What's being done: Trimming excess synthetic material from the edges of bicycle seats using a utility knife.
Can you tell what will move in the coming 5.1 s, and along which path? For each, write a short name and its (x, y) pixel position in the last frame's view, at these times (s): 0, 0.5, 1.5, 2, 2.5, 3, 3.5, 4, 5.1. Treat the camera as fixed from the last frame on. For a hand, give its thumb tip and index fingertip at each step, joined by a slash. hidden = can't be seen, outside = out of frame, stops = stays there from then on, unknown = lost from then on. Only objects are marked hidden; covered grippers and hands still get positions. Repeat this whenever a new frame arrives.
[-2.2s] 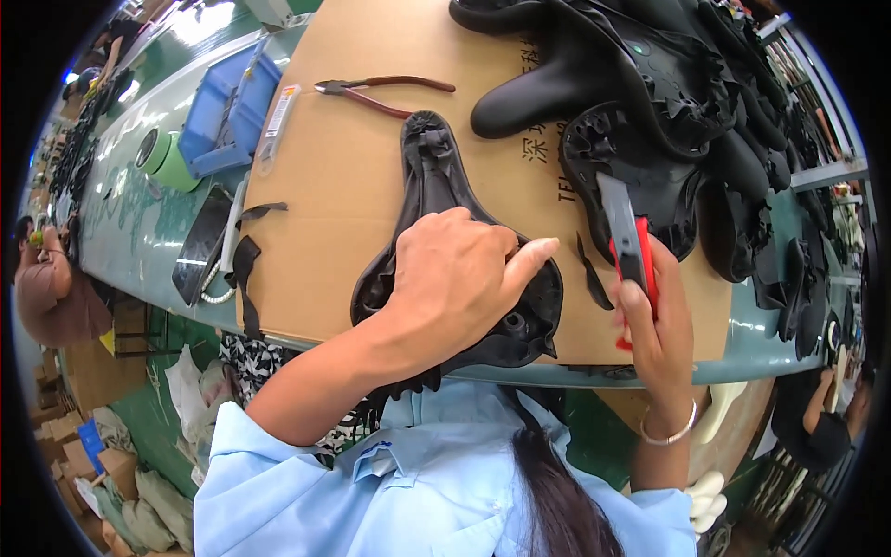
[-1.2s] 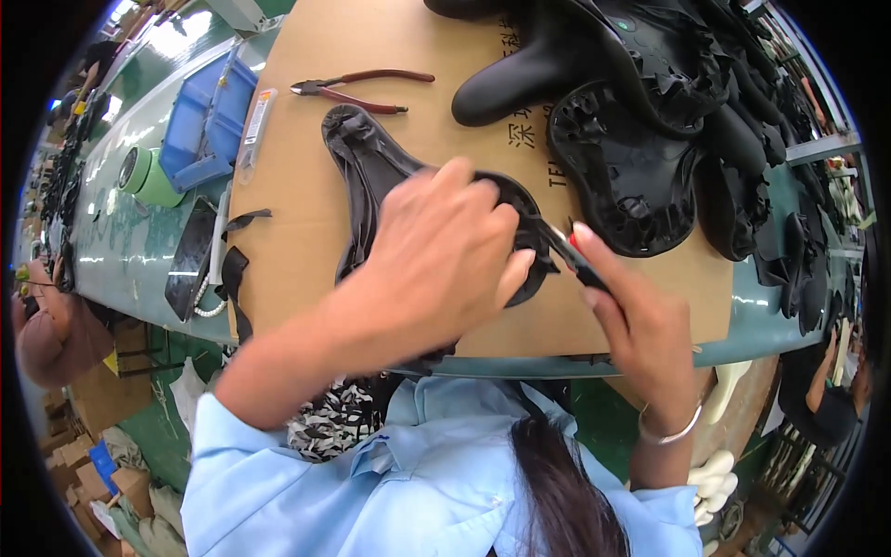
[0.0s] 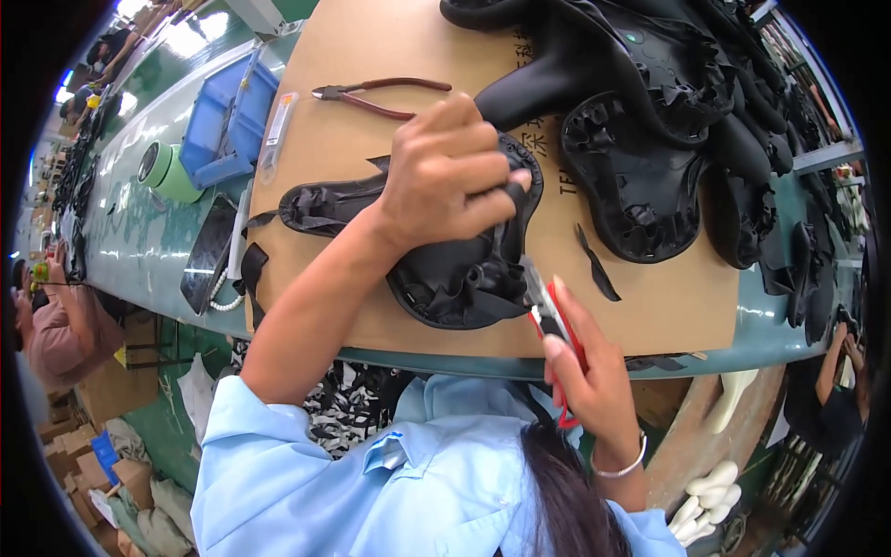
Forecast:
red utility knife: (551, 327) (621, 266) (593, 293) (598, 278) (618, 295) (596, 371) (598, 167) (578, 235) (591, 293)
black bicycle seat: (439, 237) (493, 309) (505, 336) (516, 314) (513, 233) (513, 283) (481, 252) (484, 259) (480, 251)
long black trim strip: (510, 202) (468, 222) (461, 285) (460, 273) (401, 317) (296, 283) (387, 187) (356, 154) (356, 154)
left hand: (511, 182)/(482, 181) (422, 204)/(434, 226) (571, 423)/(545, 405) (549, 437)/(532, 414) (465, 210)/(412, 250) (142, 116)/(186, 149) (533, 218)/(518, 199) (512, 200)/(506, 213) (534, 286)/(520, 299)
right hand: (547, 348)/(547, 292) (626, 288)/(612, 229) (638, 321)/(594, 267) (647, 301)/(599, 247) (643, 334)/(602, 262) (603, 405)/(612, 338) (550, 208)/(613, 143) (599, 275)/(584, 210) (602, 315)/(602, 258)

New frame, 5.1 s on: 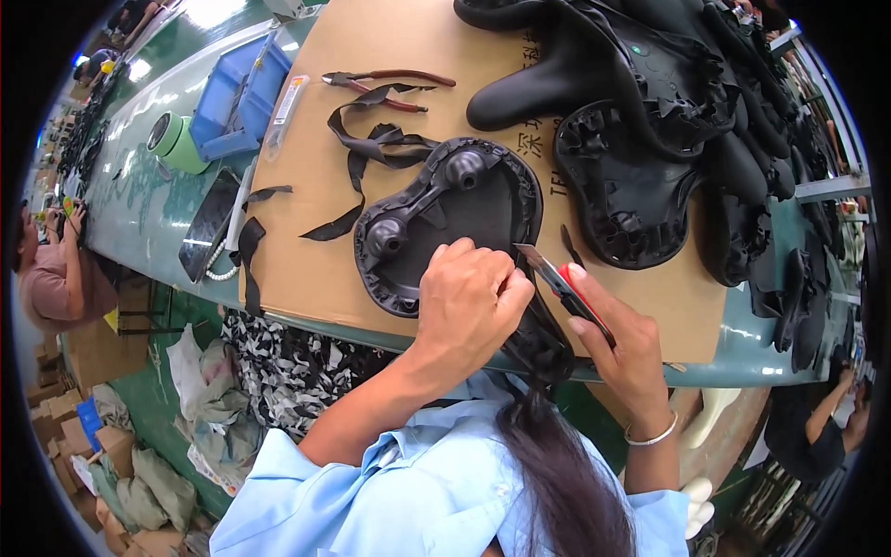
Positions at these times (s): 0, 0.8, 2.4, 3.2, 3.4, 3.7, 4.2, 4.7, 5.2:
red utility knife: (568, 292) (622, 338) (606, 297) (574, 323) (583, 379) (621, 385) (569, 364) (599, 359) (515, 370)
black bicycle seat: (504, 11) (504, 11) (477, 222) (463, 235) (464, 231) (476, 229) (469, 231) (475, 240) (470, 254)
left hand: (513, 281)/(499, 293) (289, 125)/(342, 113) (514, 216)/(477, 229) (527, 274)/(515, 273) (521, 249)/(512, 247) (513, 365)/(514, 341) (505, 300)/(500, 293) (534, 280)/(527, 271) (581, 216)/(569, 209)
right hand: (578, 316)/(581, 260) (585, 360)/(611, 327) (578, 314)/(597, 297) (581, 354)/(577, 296) (582, 409)/(597, 354) (600, 402)/(635, 362) (582, 391)/(552, 344) (607, 369)/(627, 319) (529, 393)/(530, 336)

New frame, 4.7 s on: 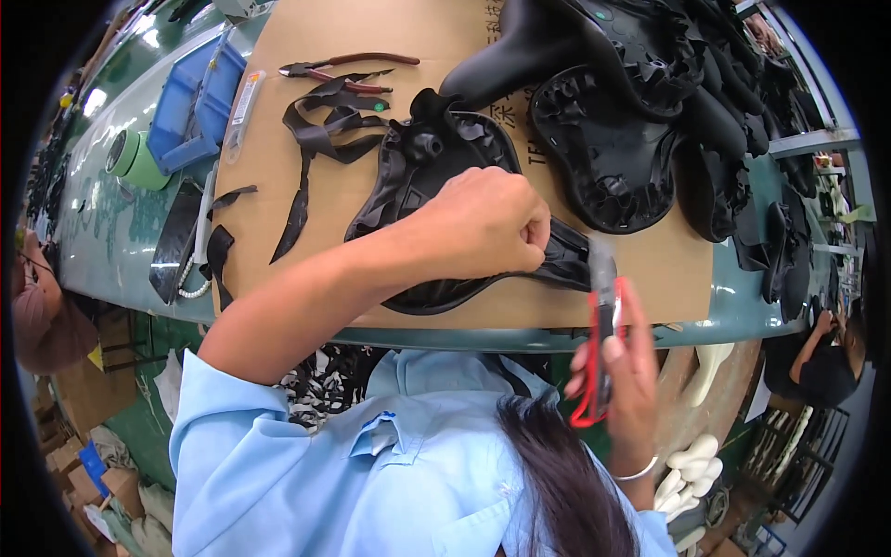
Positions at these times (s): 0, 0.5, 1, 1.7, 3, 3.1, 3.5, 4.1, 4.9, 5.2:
red utility knife: (601, 327) (518, 349) (507, 181) (555, 289) (542, 248) (534, 262) (545, 253) (565, 285) (550, 316) (584, 338)
black bicycle seat: (459, 216) (460, 230) (415, 249) (426, 250) (423, 227) (420, 216) (411, 219) (421, 201) (445, 300) (440, 297)
long black trim strip: hidden hidden hidden hidden (523, 156) (526, 141) (488, 196) (426, 132) (365, 83) (336, 101)
left hand: (524, 252)/(516, 243) (572, 179)/(558, 174) (340, 247)/(332, 241) (497, 277)/(491, 283) (541, 109)/(518, 118) (546, 42)/(546, 70) (471, 193)/(469, 174) (386, 83)/(406, 109) outside/(278, 13) (285, 102)/(266, 95)
right hand: (612, 336)/(623, 283) (538, 371)/(528, 312) (492, 221)/(507, 171) (583, 328)/(555, 272) (535, 270)/(551, 210) (524, 292)/(544, 232) (555, 285)/(549, 219) (565, 315)/(574, 252) (558, 361)/(571, 296) (546, 363)/(601, 302)

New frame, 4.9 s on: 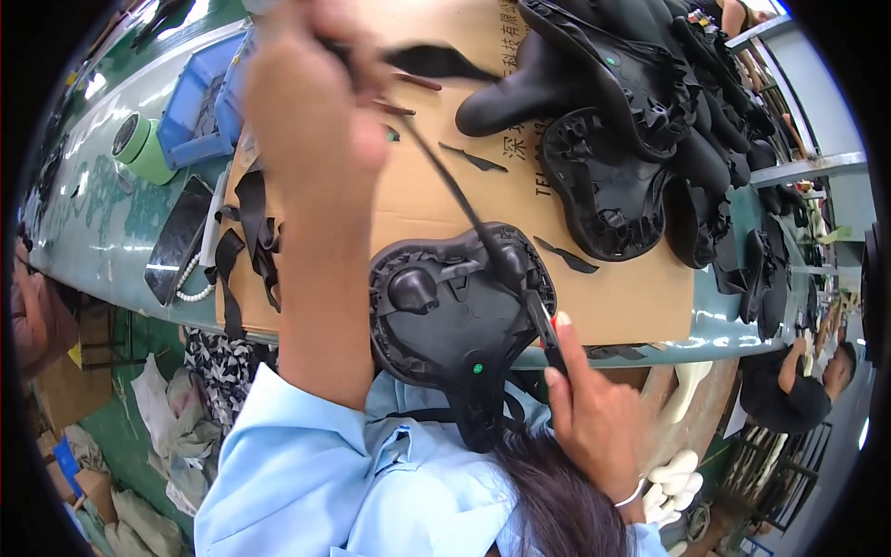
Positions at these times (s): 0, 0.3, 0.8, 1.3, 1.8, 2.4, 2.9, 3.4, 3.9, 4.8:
red utility knife: (548, 338) (579, 358) (726, 294) (654, 298) (544, 234) (575, 285) (572, 330) (620, 375) (563, 349) (510, 378)
black bicycle seat: (462, 323) (445, 320) outside hidden hidden hidden hidden hidden hidden hidden
black bicycle seat: (629, 81) (629, 81) (629, 81) (641, 96) (454, 240) (465, 233) (469, 242) (487, 238) (481, 237) (471, 261)
long black trim strip: (404, 111) (363, 127) (314, 148) stops
left hand: outside/(333, 25) (317, 117)/(294, 106) outside (582, 113)/(601, 54) (507, 341)/(481, 337) (513, 262)/(502, 266) (523, 305)/(504, 306) (527, 355)/(518, 334) (506, 292)/(501, 285) (533, 251)/(526, 246)
right hand: (556, 380)/(569, 320) (544, 382)/(594, 325) (710, 281)/(737, 255) (627, 298)/(652, 273) (536, 273)/(550, 239) (571, 313)/(591, 258) (585, 357)/(581, 305) (602, 393)/(623, 354) (583, 374)/(551, 336) (525, 385)/(517, 335)

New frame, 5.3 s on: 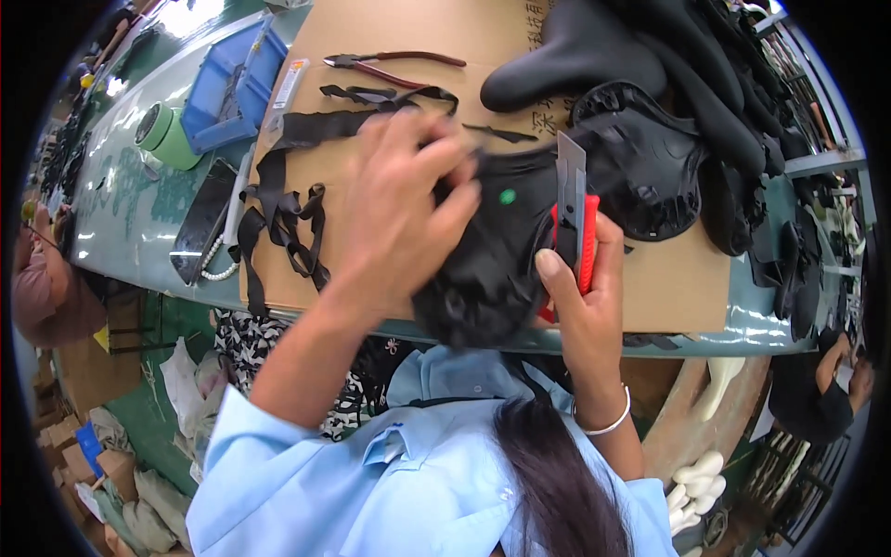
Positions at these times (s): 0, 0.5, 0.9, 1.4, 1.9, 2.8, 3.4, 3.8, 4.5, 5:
red utility knife: (572, 223) (588, 215) (551, 258) (575, 279) (586, 245) (596, 298) (591, 305) (593, 276) (619, 252) (609, 343)
black bicycle seat: (487, 230) (437, 219) (442, 217) (455, 203) (448, 300) (482, 257) (484, 235) (449, 226) (493, 306) (503, 321)
long black trim strip: hidden hidden hidden hidden hidden hidden (532, 163) (533, 220) (488, 203) (444, 128)
left hand: (461, 193)/(453, 180) (511, 248)/(491, 242) (508, 251)/(502, 252) (478, 198)/(480, 191) (514, 235)/(491, 238) (554, 158)/(537, 154) (528, 91)/(518, 128) (521, 217)/(519, 202) (485, 167)/(486, 204) outside/(328, 48)
right hand: (547, 248)/(567, 213) (594, 243)/(592, 198) (596, 314)/(567, 243) (591, 319)/(590, 256) (602, 268)/(573, 216) (589, 327)/(608, 268) (592, 332)/(596, 269) (607, 315)/(595, 256) (630, 271)/(608, 214) (609, 381)/(618, 315)

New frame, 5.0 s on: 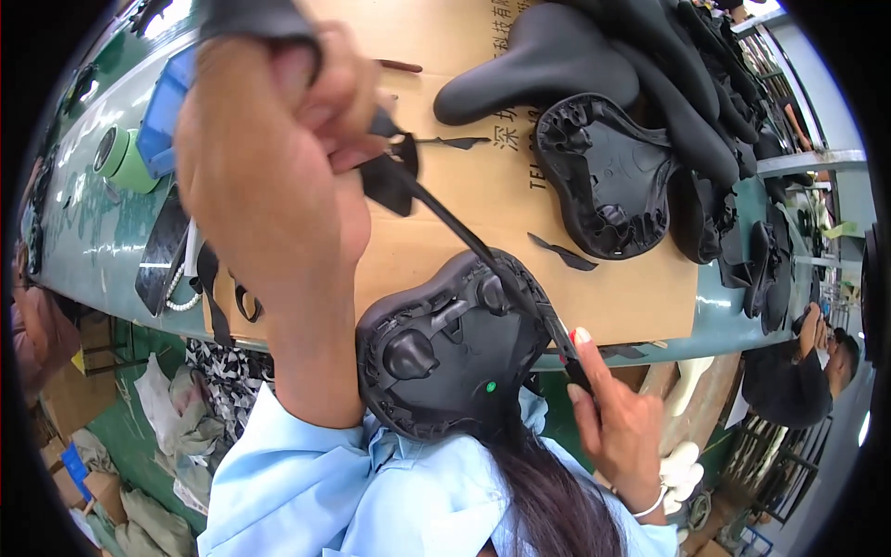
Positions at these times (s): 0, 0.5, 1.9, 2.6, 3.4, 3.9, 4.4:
red utility knife: (571, 362) (550, 373) (599, 298) (590, 292) (558, 328) (596, 330) (494, 377)
black bicycle seat: (459, 355) (462, 331) hidden hidden hidden hidden hidden
black bicycle seat: (550, 67) (550, 67) (461, 174) (466, 227) (461, 222) (466, 232) (474, 248)
long black trim strip: (390, 167) (327, 103) (316, 100) stops
left hand: (218, 4)/(253, 103) (316, 141)/(269, 95) (523, 268)/(531, 272) (518, 244)/(498, 240) (483, 275)/(471, 266) (523, 267)/(512, 255) (554, 226)/(539, 219)
right hand: (572, 397)/(578, 336) (536, 393)/(574, 347) (573, 319)/(593, 289) (581, 314)/(607, 271) (571, 353)/(549, 316) (605, 351)/(614, 299) (498, 394)/(500, 337)

